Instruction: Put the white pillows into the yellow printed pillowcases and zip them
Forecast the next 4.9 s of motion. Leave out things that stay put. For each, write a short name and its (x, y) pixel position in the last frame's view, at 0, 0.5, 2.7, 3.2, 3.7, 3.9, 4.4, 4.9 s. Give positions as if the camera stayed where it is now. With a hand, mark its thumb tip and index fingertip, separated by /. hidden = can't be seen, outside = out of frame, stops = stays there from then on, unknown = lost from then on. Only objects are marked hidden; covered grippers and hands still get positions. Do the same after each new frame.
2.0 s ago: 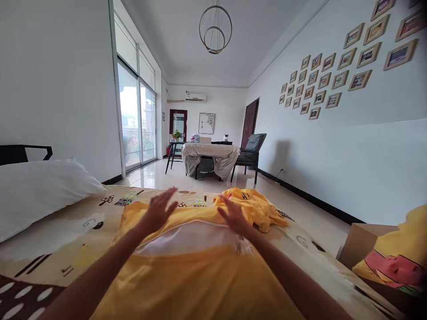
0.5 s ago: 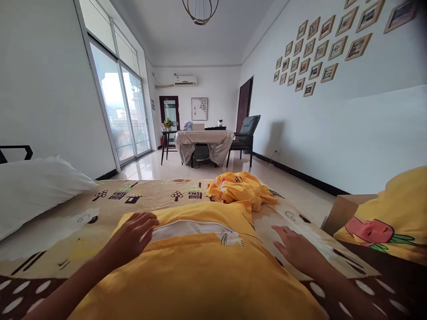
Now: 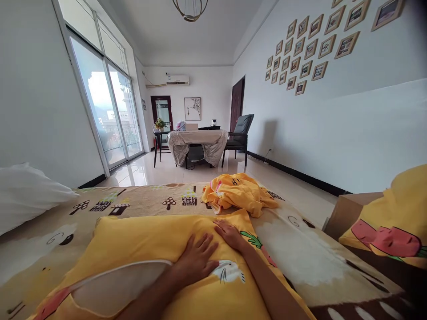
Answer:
yellow printed pillowcase: (170, 253) (172, 251) (177, 248) (177, 247) (174, 250) stops
white pillow: (123, 284) (128, 282) (144, 292) (144, 294) stops
left hand: (219, 263)/(218, 243) (214, 266)/(219, 245) (237, 241)/(238, 228) unknown
right hand: (217, 225)/(214, 222) (236, 221)/(236, 220) (240, 231)/(232, 219) (247, 229)/(237, 222) (246, 230)/(237, 220) (246, 227)/(237, 219) (244, 227)/(235, 218) (244, 226)/(238, 223)

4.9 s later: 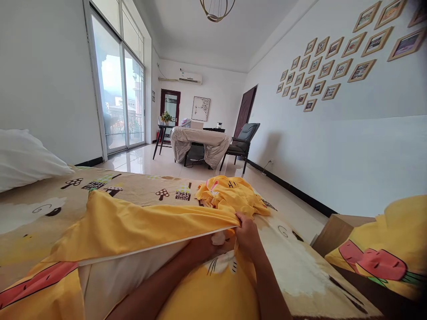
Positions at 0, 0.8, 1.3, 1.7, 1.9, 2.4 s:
left hand: (223, 240)/(227, 230) (229, 247)/(229, 251) (224, 247)/(232, 240) (223, 245)/(230, 233) (222, 244)/(228, 231) (225, 255)/(233, 255)
right hand: (235, 225)/(229, 221) (227, 228)/(219, 220) (231, 228)/(222, 219) (236, 229)/(226, 223) (236, 228)/(227, 218) (230, 225)/(226, 217)

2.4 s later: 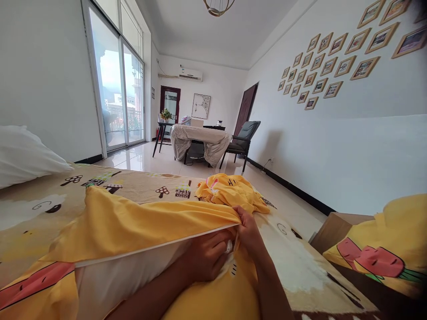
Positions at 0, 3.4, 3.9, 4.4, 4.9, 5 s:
yellow printed pillowcase: (160, 235) (158, 237) (163, 235) (153, 268) (145, 307) (142, 318)
white pillow: (123, 277) (121, 277) (118, 271) outside outside outside
left hand: (226, 252)/(233, 252) (228, 238)/(229, 230) (222, 217)/(226, 216) (206, 281)/(221, 256) outside unknown
right hand: (231, 223)/(227, 215) (228, 233)/(229, 237) (249, 205)/(240, 210) (253, 189)/(256, 180) (296, 212)/(289, 206) (316, 211)/(295, 204)

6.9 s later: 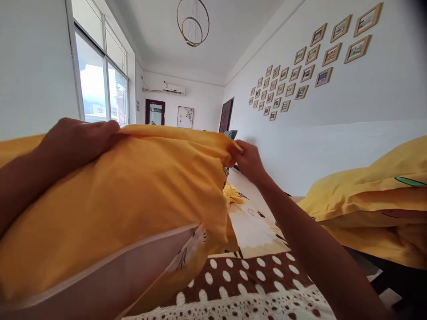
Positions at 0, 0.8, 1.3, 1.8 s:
yellow printed pillowcase: (127, 213) (137, 233) (140, 236) (141, 230)
white pillow: (123, 274) (113, 304) (115, 310) (125, 291)
right hand: (229, 143)/(233, 152) (212, 142)/(214, 144) (203, 234)/(196, 224) (212, 250)/(214, 253)

